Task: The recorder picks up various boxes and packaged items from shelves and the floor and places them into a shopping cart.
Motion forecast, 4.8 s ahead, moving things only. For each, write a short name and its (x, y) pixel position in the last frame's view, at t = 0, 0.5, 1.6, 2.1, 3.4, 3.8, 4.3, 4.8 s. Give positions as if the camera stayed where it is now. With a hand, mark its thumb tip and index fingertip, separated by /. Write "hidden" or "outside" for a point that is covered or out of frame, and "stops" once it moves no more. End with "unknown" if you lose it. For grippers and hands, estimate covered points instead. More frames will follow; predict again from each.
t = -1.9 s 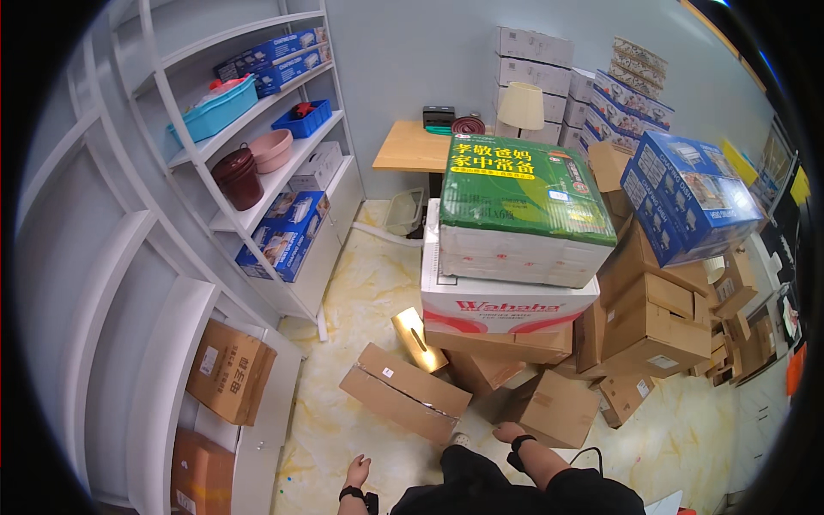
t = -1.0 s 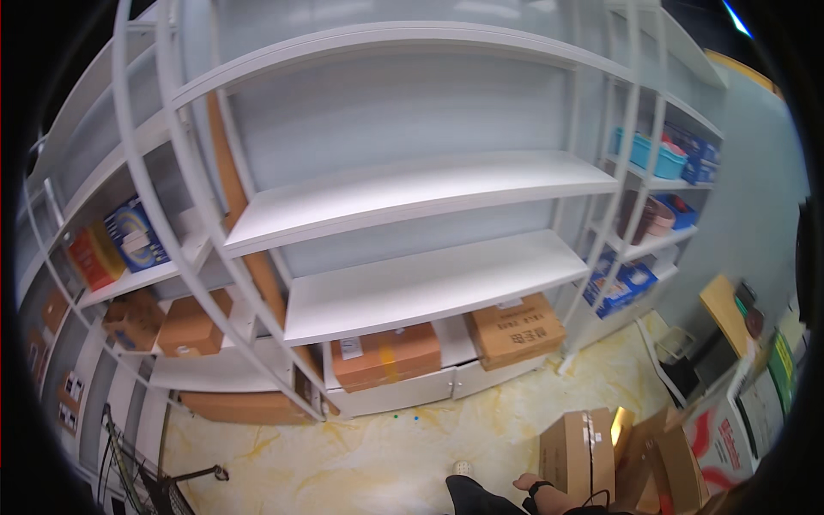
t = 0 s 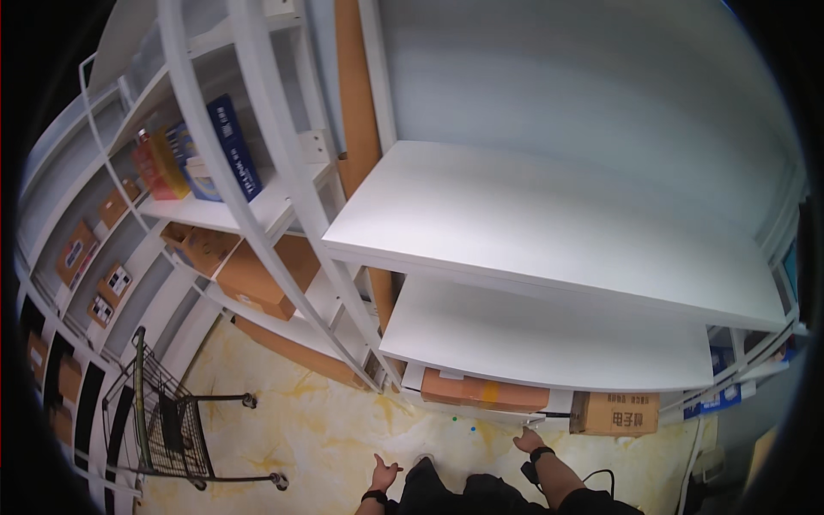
reddish-brown box with yellow tape: (484, 391) (476, 401) (531, 483) outside outside stops
tan box with black Chinese lettering: (615, 413) (615, 413) (615, 413) (615, 413) (614, 407) (611, 410) (633, 435) outside
left hand: (395, 464)/(370, 457) (407, 389)/(401, 384) (465, 447)/(463, 437) (572, 509)/(579, 497) (574, 405)/(564, 393) (567, 396)/(555, 392) (580, 428)/(575, 438) (616, 499)/(611, 493)
right hand: (514, 440)/(525, 428) (531, 405)/(541, 409) outside outside (638, 452)/(643, 453) (636, 426)/(641, 425) (653, 465)/(660, 460) unknown

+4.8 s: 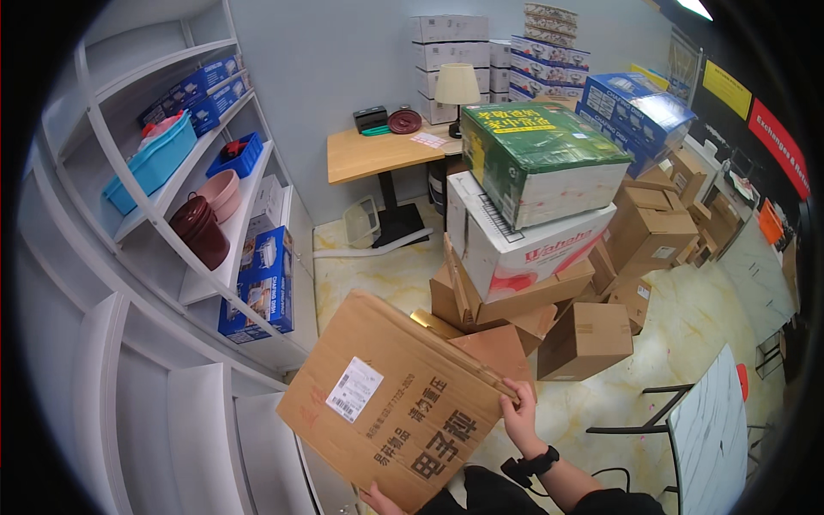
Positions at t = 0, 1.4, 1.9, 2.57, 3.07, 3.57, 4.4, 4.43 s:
tan box with black Chinese lettering: (393, 399) (427, 416) stops
left hand: (373, 484)/(371, 476) outside outside outside unknown
right hand: (501, 398)/(502, 385) (432, 509)/(416, 501) outside unknown

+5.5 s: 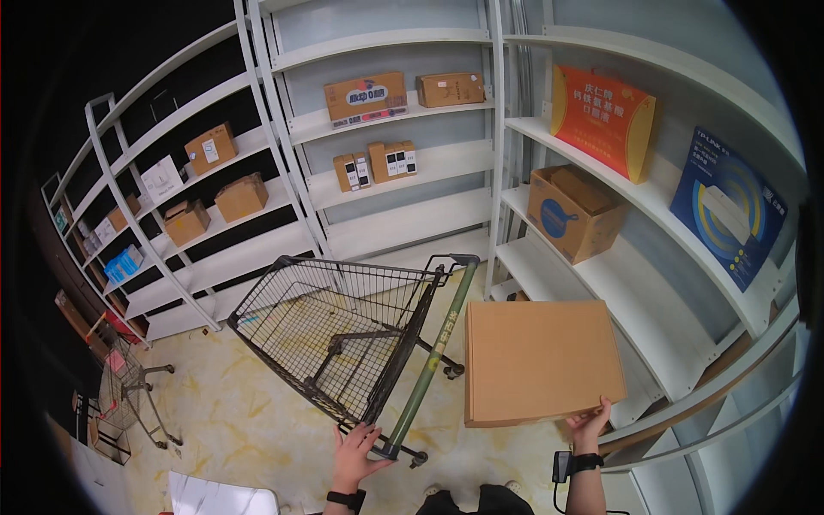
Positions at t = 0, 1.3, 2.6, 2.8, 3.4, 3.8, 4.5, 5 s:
flat plain brown box: (541, 360) (544, 276) (429, 273) (432, 286) (436, 293) (435, 281) stops
open cardboard box with blue logo: (574, 214) (574, 214) (574, 214) (574, 214) (574, 214) (574, 214) (567, 209) (557, 216)
black shopping cart with green handle: (354, 341) (377, 321) (394, 319) (391, 324) (396, 319) (398, 322) (401, 317) (403, 309)
left hand: (392, 460)/(376, 431) (415, 389)/(398, 360) (406, 382)/(408, 364) (407, 379)/(409, 365) (401, 383)/(403, 368) (404, 383)/(405, 369) (429, 379)/(428, 368) (445, 372)/(447, 357)
right hand: (603, 398)/(587, 394) (614, 302)/(600, 301) (425, 301)/(450, 296) (425, 312)/(450, 308) (434, 309)/(429, 318) (443, 260)/(438, 263) (573, 222)/(578, 214) (573, 230)/(579, 225)

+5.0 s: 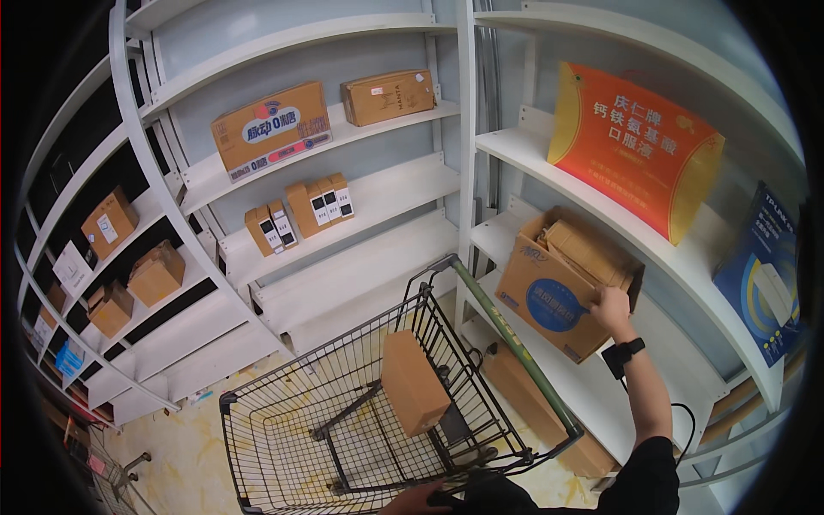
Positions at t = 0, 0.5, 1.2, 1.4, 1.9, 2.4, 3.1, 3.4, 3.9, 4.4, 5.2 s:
open cardboard box with blue logo: (568, 283) (570, 304) (312, 380) (296, 416) (335, 428) (362, 410) stops
blue TP-Link box: (764, 277) (764, 277) (764, 277) (764, 277) (764, 277) (764, 277) (764, 277) (764, 277) (764, 277) (777, 282) (768, 304)
black shopping cart with green handle: (376, 412) (370, 416) (364, 440) (361, 425) (362, 422) (362, 422) (380, 410) (396, 403) (415, 390) (399, 404) (399, 404)
left hand: (452, 508)/(447, 478) outside/(402, 488) (360, 496)/(355, 484) (328, 493)/(301, 483) (326, 498)/(312, 490) (333, 500)/(320, 494) outside/(346, 503) (343, 506)/(347, 501) (375, 499)/(377, 496) (420, 500)/(404, 485) (648, 381)/(656, 348)
right hand: (592, 305)/(599, 297) (602, 336)/(619, 333) (358, 411)/(371, 400) (329, 432)/(337, 420) (365, 442)/(368, 436) (393, 438)/(399, 434) (422, 477)/(432, 474) (446, 476)/(459, 481) (493, 440)/(498, 435) unknown

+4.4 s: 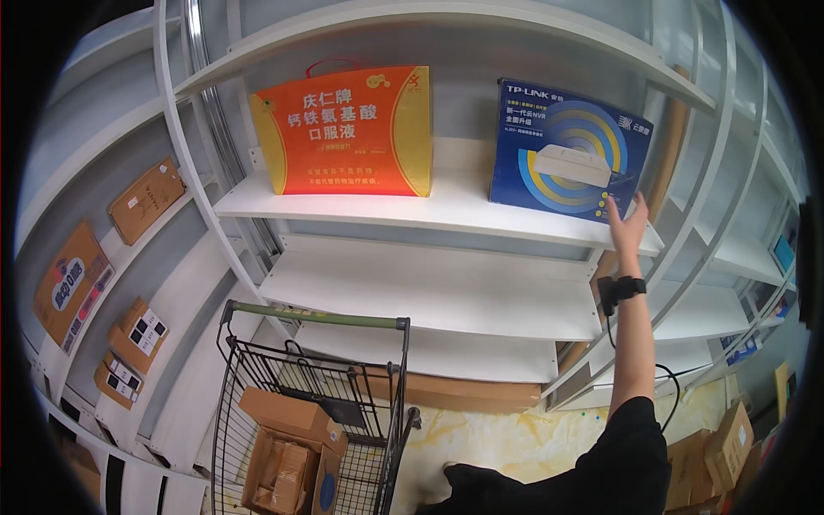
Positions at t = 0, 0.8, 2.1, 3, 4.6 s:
blue TP-Link box: (569, 152) (565, 178) (316, 493) (334, 475) (333, 473)
left hand: outside (450, 329)/(436, 298) outside (342, 509)/(339, 511) (332, 512)/(337, 513)
right hand: (610, 201)/(639, 192) (637, 221)/(634, 200) (340, 451)/(320, 436) (347, 442)/(346, 426) (478, 126)/(471, 116)

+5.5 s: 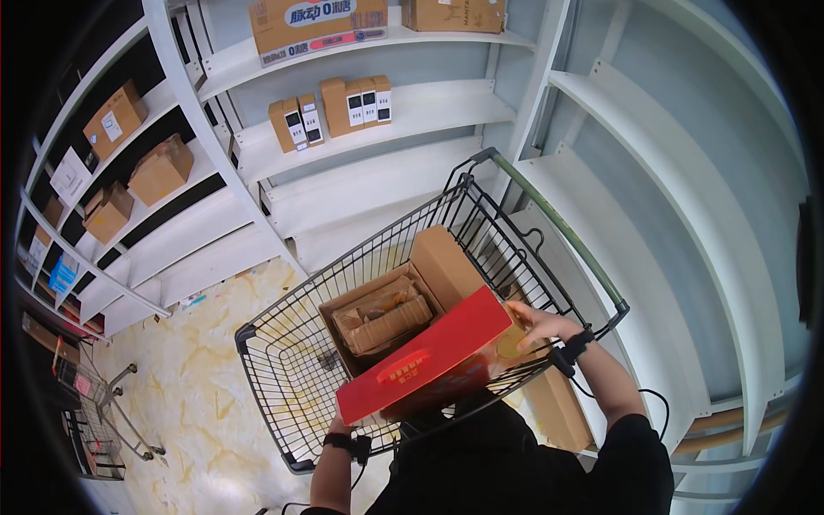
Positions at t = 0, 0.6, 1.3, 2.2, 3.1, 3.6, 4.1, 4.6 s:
orange and gold gift box: (426, 359) (433, 391) (435, 389) (442, 371) stops
black shopping cart with green handle: (406, 328) (406, 328) (406, 328) (406, 328) (393, 337) (375, 333) (345, 337) (331, 337)
left hand: (343, 386)/(362, 386) (343, 395)/(351, 397) (368, 402)/(377, 406) (337, 460)/(329, 457) (380, 485)/(371, 485) (444, 485)/(439, 489) (463, 454)/(465, 461) (483, 401)/(488, 410)
right hand: (519, 348)/(503, 307) (503, 378)/(497, 369) (484, 357)/(490, 347) (542, 350)/(550, 338) (524, 317)/(526, 316) (466, 257)/(472, 258) (402, 233)/(408, 234) (375, 227)/(368, 224)

